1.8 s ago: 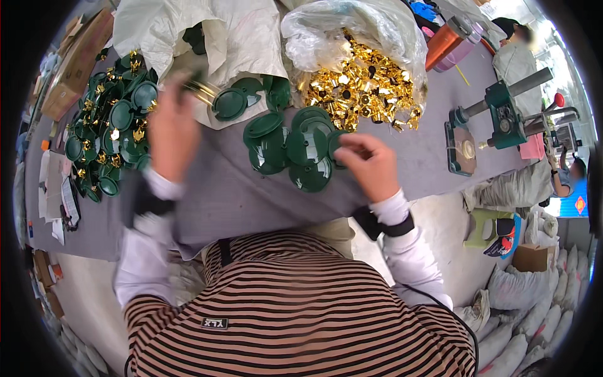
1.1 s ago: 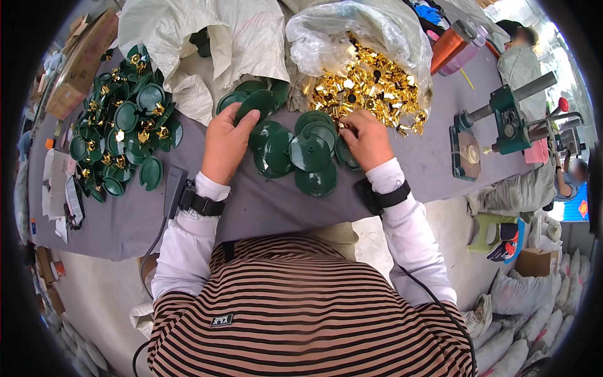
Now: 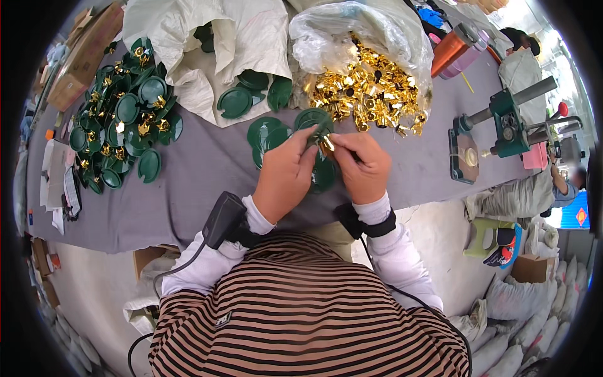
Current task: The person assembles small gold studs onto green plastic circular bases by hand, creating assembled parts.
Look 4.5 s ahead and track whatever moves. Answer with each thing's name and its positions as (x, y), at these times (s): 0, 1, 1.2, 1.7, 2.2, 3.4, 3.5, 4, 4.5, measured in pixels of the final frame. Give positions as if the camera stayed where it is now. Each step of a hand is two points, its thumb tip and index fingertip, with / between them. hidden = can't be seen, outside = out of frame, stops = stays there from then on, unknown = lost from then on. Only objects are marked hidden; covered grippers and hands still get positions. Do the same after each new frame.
green plastic disc: (235, 102) (241, 99) (245, 108) (316, 143) (322, 145) hidden hidden hidden hidden
gold stud: hidden hidden (381, 124) (387, 136) (334, 152) hidden hidden hidden hidden
green plastic disc: (253, 79) (253, 79) (253, 79) (253, 79) (253, 79) (252, 86) (260, 95) (313, 141) hidden
gold stud: hidden hidden hidden hidden hidden (404, 128) (387, 131) (324, 149) hidden
left hand: (313, 149)/(316, 129) (242, 112)/(237, 95) (248, 115)/(244, 107) (309, 141)/(316, 131) (320, 162)/(323, 140) (246, 95)/(244, 87) (253, 104)/(250, 99) (309, 156)/(306, 146) (144, 63)/(135, 52)
right hand: (335, 145)/(335, 138) (382, 129)/(386, 119) (377, 129)/(383, 121) (386, 140)/(391, 129) (334, 160)/(340, 144) (400, 134)/(404, 123) (381, 137)/(388, 123) (323, 160)/(330, 142) (363, 161)/(368, 145)

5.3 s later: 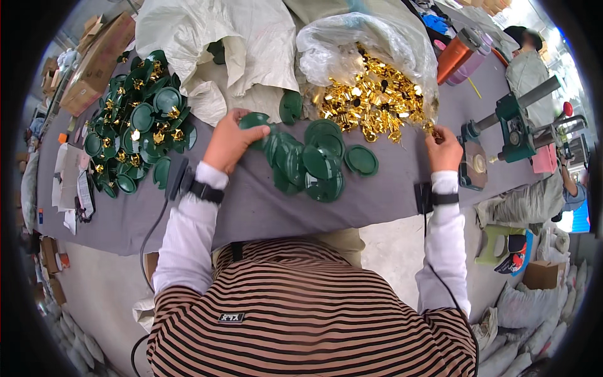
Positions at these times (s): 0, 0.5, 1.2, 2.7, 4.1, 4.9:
green plastic disc: (254, 125) (308, 136) hidden hidden hidden hidden
gold stud: (430, 128) (322, 145) hidden hidden hidden hidden
green plastic disc: (290, 107) (290, 107) (290, 107) (305, 163) hidden hidden
green plastic disc: hidden hidden (269, 156) (269, 156) (254, 137) (306, 168)
gold stud: hidden hidden hidden hidden (312, 156) (310, 174)
left hand: (268, 130)/(254, 114) (307, 150)/(304, 135) (173, 78)/(164, 70) (301, 169)/(299, 153) (252, 139)/(243, 122) (295, 181)/(298, 161)
right hand: (425, 136)/(431, 129) (324, 156)/(328, 139) (360, 163)/(365, 144) (327, 169)/(326, 156) (310, 167)/(315, 147) (312, 174)/(310, 168)

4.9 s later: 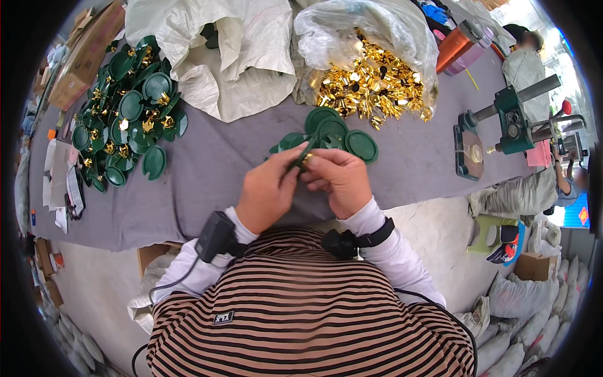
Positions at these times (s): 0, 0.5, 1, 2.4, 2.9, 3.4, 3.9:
green plastic disc: (293, 141) (293, 141) (291, 127) hidden hidden hidden hidden
green plastic disc: hidden hidden hidden (291, 123) (275, 118) (293, 132) (297, 133)
left hand: (291, 167)/(295, 147) (247, 126)/(247, 103) (280, 145)/(276, 125) (188, 89)/(176, 71) (283, 130)/(273, 103) (300, 136)/(290, 116) (292, 133)/(285, 116)
right hand: (310, 160)/(306, 154) (374, 127)/(379, 117) (367, 138)/(372, 121) (390, 122)/(395, 114) (390, 118)/(390, 107) (371, 115)/(375, 110) (375, 118)/(376, 106)

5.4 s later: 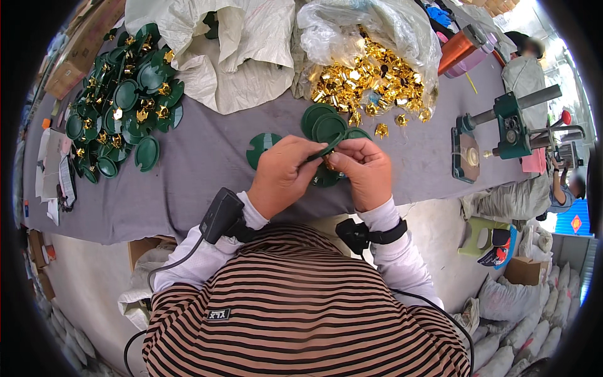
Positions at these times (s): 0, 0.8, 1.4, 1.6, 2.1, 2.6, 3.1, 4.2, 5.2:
green plastic disc: (330, 128) (332, 131) (297, 147) (298, 157) (303, 164) (258, 148) hidden hidden hidden
gold stud: (382, 130) (379, 132) (313, 158) (310, 169) (309, 185) (261, 159) hidden hidden hidden
green plastic disc: (264, 149) (264, 149) (264, 149) (264, 149) (264, 149) (264, 149) (270, 154) (314, 142) (154, 71)
gold stud: hidden hidden hidden hidden hidden hidden (357, 115) (329, 159) (158, 81)
left hand: (317, 159)/(323, 145) (325, 129)/(327, 110) (290, 120)/(320, 127) (288, 123)/(323, 135) (303, 132)/(332, 151) (258, 130)/(257, 113) (268, 158)/(269, 126) (313, 154)/(314, 144) (165, 83)/(148, 76)
right hand: (333, 157)/(336, 148) (379, 138)/(381, 128) (313, 163)/(313, 147) (313, 170)/(311, 154) (323, 184)/(314, 171) (321, 174)/(320, 160) (361, 117)/(362, 109) (337, 159)/(332, 148) (376, 118)/(380, 112)

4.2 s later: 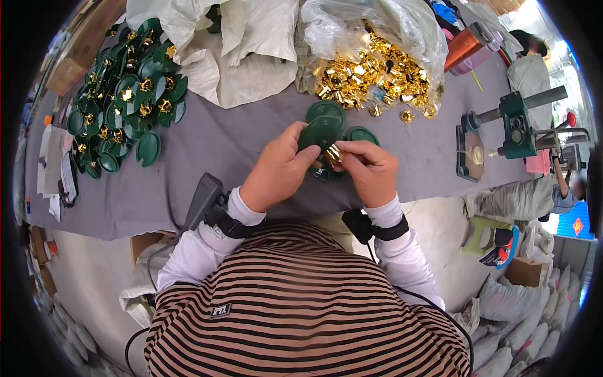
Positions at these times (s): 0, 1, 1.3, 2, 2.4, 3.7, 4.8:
green plastic disc: (318, 137) (155, 64) hidden hidden hidden hidden hidden
gold stud: (334, 155) (159, 75) hidden hidden hidden hidden hidden
green plastic disc: (326, 112) (326, 112) (326, 112) (306, 131) (294, 142) hidden hidden
gold stud: (375, 110) (375, 110) (376, 112) (343, 137) (324, 149) hidden hidden
green plastic disc: hidden hidden hidden hidden hidden (337, 170) (311, 143)
gold stud: hidden hidden hidden hidden hidden (343, 93) (327, 157)
left hand: (317, 149)/(318, 139) (167, 77)/(150, 71) (262, 94)/(251, 67) (299, 116)/(308, 108) (287, 110)/(324, 123) (311, 172)/(321, 137) (309, 154)/(310, 128)
right hand: (341, 155)/(337, 143) (381, 114)/(385, 107) (377, 118)/(382, 115) (340, 148)/(349, 126) (324, 161)/(329, 139) (340, 97)/(339, 88) (326, 168)/(332, 151)

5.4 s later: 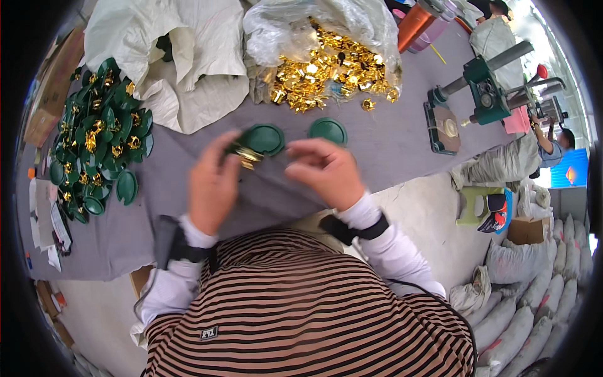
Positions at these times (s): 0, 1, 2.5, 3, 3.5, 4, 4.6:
green plastic disc: (265, 140) (281, 138) hidden hidden hidden hidden hidden
green plastic disc: (327, 133) (327, 133) (298, 138) (249, 132) (271, 140) (120, 107) hidden
gold stud: hidden hidden hidden (283, 108) (285, 148) (133, 107) hidden
green plastic disc: hidden hidden hidden hidden hidden (341, 163) (260, 171)
left hand: (226, 153)/(226, 129) (277, 144)/(282, 135) (290, 151)/(293, 134) (253, 133)/(253, 122) (274, 157)/(271, 141) (127, 121)/(124, 118) (259, 180)/(258, 162)
right hand: (300, 164)/(301, 145) (301, 157)/(307, 141) (304, 108)/(305, 101) (293, 112)/(291, 105) (292, 148)/(285, 139) (340, 161)/(342, 136) (286, 168)/(287, 137)

